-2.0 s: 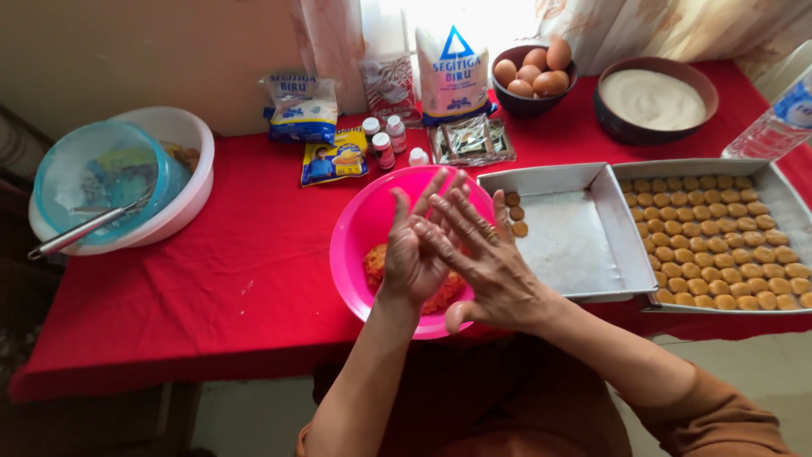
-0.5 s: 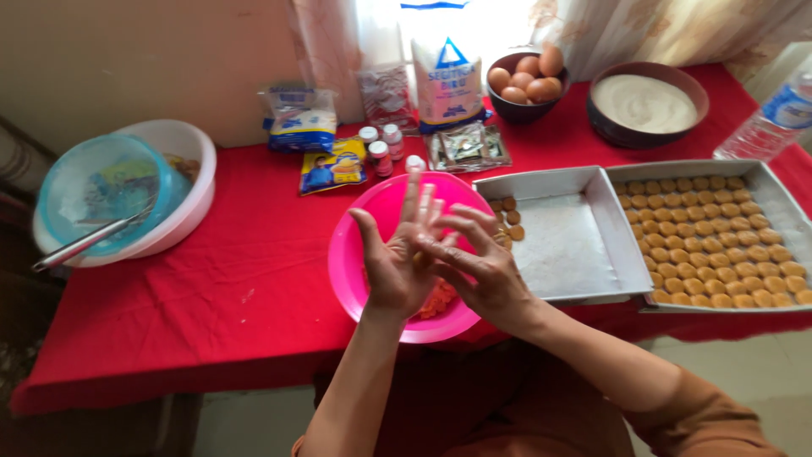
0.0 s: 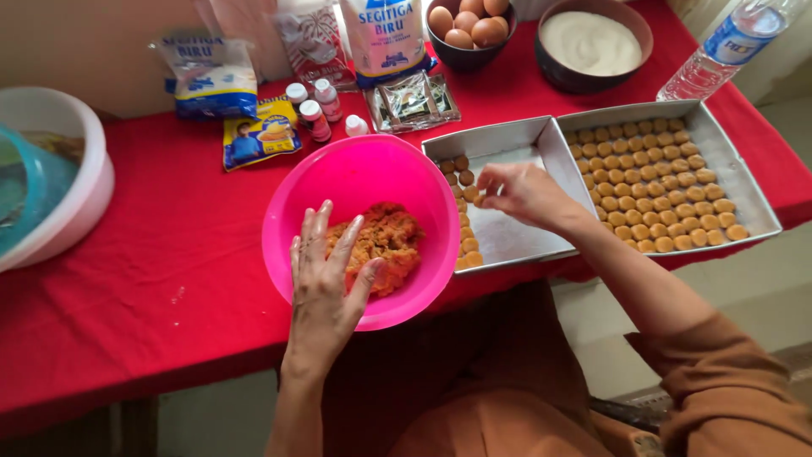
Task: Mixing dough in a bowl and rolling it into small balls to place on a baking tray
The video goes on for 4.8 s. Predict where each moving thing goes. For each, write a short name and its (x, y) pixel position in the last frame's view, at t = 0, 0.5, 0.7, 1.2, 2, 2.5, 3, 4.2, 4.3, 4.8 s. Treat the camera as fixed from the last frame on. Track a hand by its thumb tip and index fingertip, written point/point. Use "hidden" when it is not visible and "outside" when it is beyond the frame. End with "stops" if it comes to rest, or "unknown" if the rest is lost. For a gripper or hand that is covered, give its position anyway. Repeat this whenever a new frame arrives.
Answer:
large orange dough mass: (381, 246) (381, 246) (381, 246) (381, 246) (359, 264) (363, 267) (365, 263) (377, 280) (379, 280) (391, 276)
left hand: (380, 262)/(362, 219) (392, 265)/(369, 226) (392, 265)/(370, 227) (381, 255)/(362, 209) (301, 232)/(298, 189) (297, 233)/(297, 189) (298, 234)/(300, 192) stops
right hand: (483, 203)/(481, 190) (484, 205)/(478, 192) (483, 216)/(479, 202) (401, 225)/(390, 200) (370, 282)/(336, 228) (365, 253)/(335, 239) (310, 226)/(334, 226) (326, 265)/(344, 261) (327, 269)/(345, 264) (335, 287)/(345, 268)

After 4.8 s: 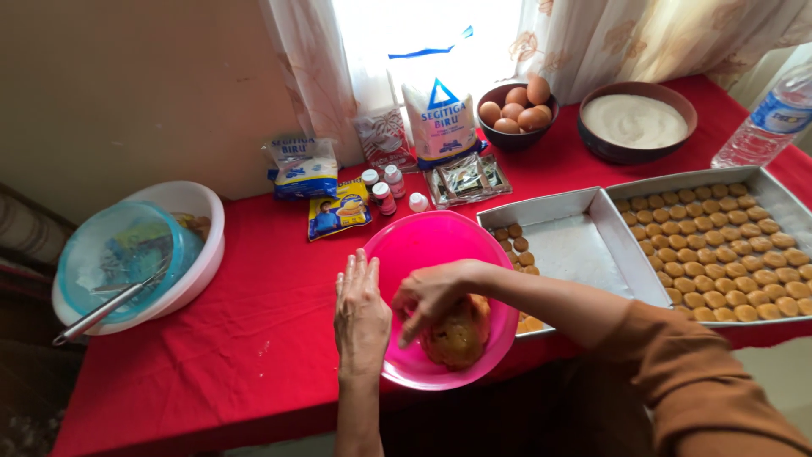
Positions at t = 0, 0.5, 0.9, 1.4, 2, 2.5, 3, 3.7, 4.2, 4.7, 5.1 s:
large orange dough mass: (455, 331) (454, 334) (441, 324) (439, 327) (429, 331) (426, 307) (426, 316) (429, 327) (435, 325) (443, 328) (457, 344)
left hand: (368, 294)/(376, 260) (370, 297)/(370, 261) (372, 292)/(375, 264) (374, 291)/(377, 262) (372, 294)/(359, 252) (369, 297)/(356, 248) (366, 279)/(339, 241) (368, 267)/(369, 245) (367, 266)/(369, 245) (372, 266)/(372, 244) (370, 274)/(370, 244)
right hand: (403, 342)/(410, 326) (453, 356)/(410, 289) (420, 299)/(412, 288) (408, 318)/(413, 289) (465, 341)/(397, 311) (418, 307)/(415, 297) (419, 318)/(401, 296) (436, 329)/(401, 313) (385, 300)/(405, 299) (382, 320)/(399, 315) (417, 329)/(406, 327)

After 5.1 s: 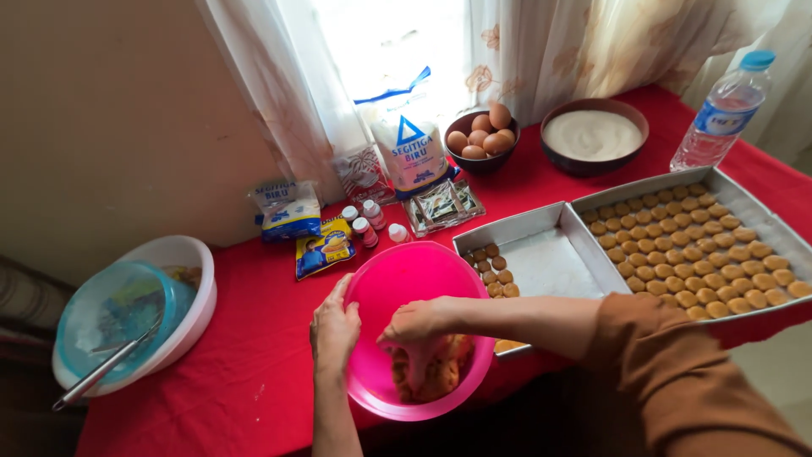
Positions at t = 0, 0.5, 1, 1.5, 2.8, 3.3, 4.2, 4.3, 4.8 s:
large orange dough mass: (431, 367) (423, 366) (410, 343) (400, 338) (413, 357) (413, 352) (417, 341) (415, 345) (419, 356)
right hand: (393, 356)/(385, 356) (455, 381)/(384, 336) (409, 336)/(381, 315) (404, 336)/(379, 303) (392, 369)/(383, 328) (391, 360)/(391, 335) (396, 321)/(396, 301) (391, 329)/(392, 307) (389, 338)/(383, 319)

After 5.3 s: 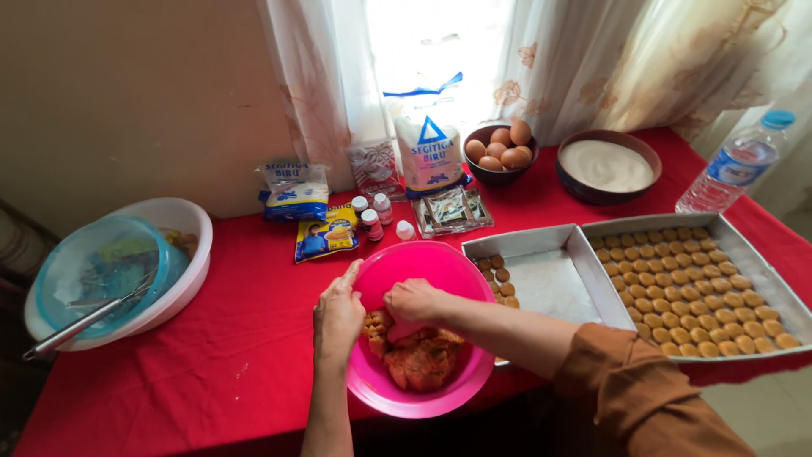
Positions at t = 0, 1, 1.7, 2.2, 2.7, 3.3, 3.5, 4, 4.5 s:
handful of orange dough: hidden hidden hidden hidden (405, 264) (416, 306) (415, 309) (410, 305) (407, 322)
left hand: (354, 295)/(360, 261) (356, 295)/(360, 259) (356, 296)/(360, 260) (356, 296)/(360, 260) (422, 308)/(391, 252) (416, 328)/(400, 265) (424, 326)/(412, 276) (417, 310)/(411, 300) (420, 317)/(415, 307)
right hand: (387, 337)/(400, 311) (425, 361)/(407, 342) (407, 338)/(400, 318) (397, 321)/(400, 306) (394, 280)/(385, 262) (415, 309)/(411, 296) (416, 305)/(414, 298) (420, 293)/(410, 289) (421, 308)/(414, 297)

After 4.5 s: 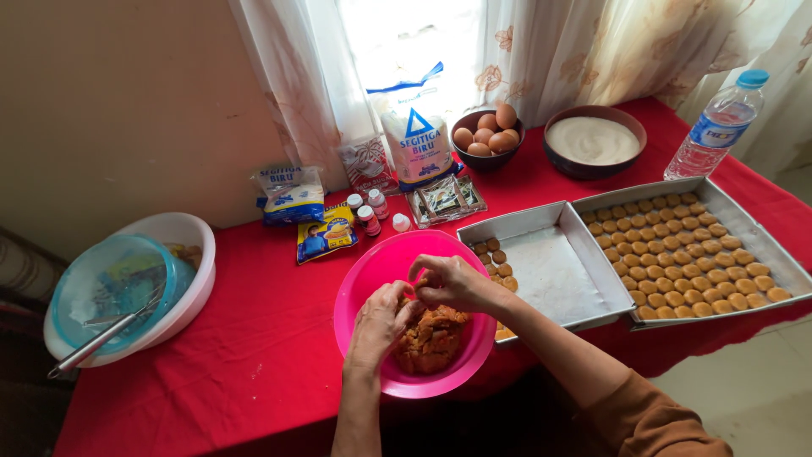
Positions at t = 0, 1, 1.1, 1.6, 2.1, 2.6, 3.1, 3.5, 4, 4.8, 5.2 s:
left hand: (418, 303)/(413, 294) (405, 300)/(404, 302) (405, 302)/(404, 304) (407, 303)/(404, 305) (413, 304)/(409, 305) (406, 302)/(415, 285) (410, 298)/(407, 294) (402, 296)/(402, 296) (402, 300)/(400, 301) (403, 304)/(397, 296) (398, 294)/(401, 284)
right hand: (418, 294)/(410, 284) (420, 285)/(418, 282) (423, 282)/(416, 282) (418, 282)/(416, 281) (413, 295)/(414, 288) (413, 283)/(409, 283) (412, 296)/(410, 288) (420, 280)/(411, 275) (414, 276)/(419, 288) (421, 281)/(417, 276) (419, 272)/(411, 267)

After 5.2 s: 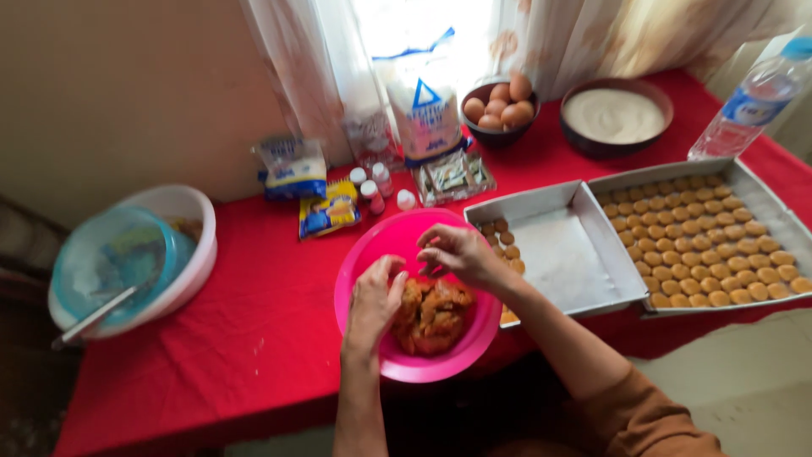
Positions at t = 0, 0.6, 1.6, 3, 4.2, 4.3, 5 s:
left hand: (403, 274)/(406, 264) (416, 273)/(403, 261) (424, 280)/(424, 266) (422, 285)/(414, 268) (422, 289)/(416, 273) stops
right hand: (424, 252)/(416, 246) (416, 257)/(409, 263) (416, 275)/(408, 266) (418, 264)/(413, 263) (418, 277)/(422, 272) stops

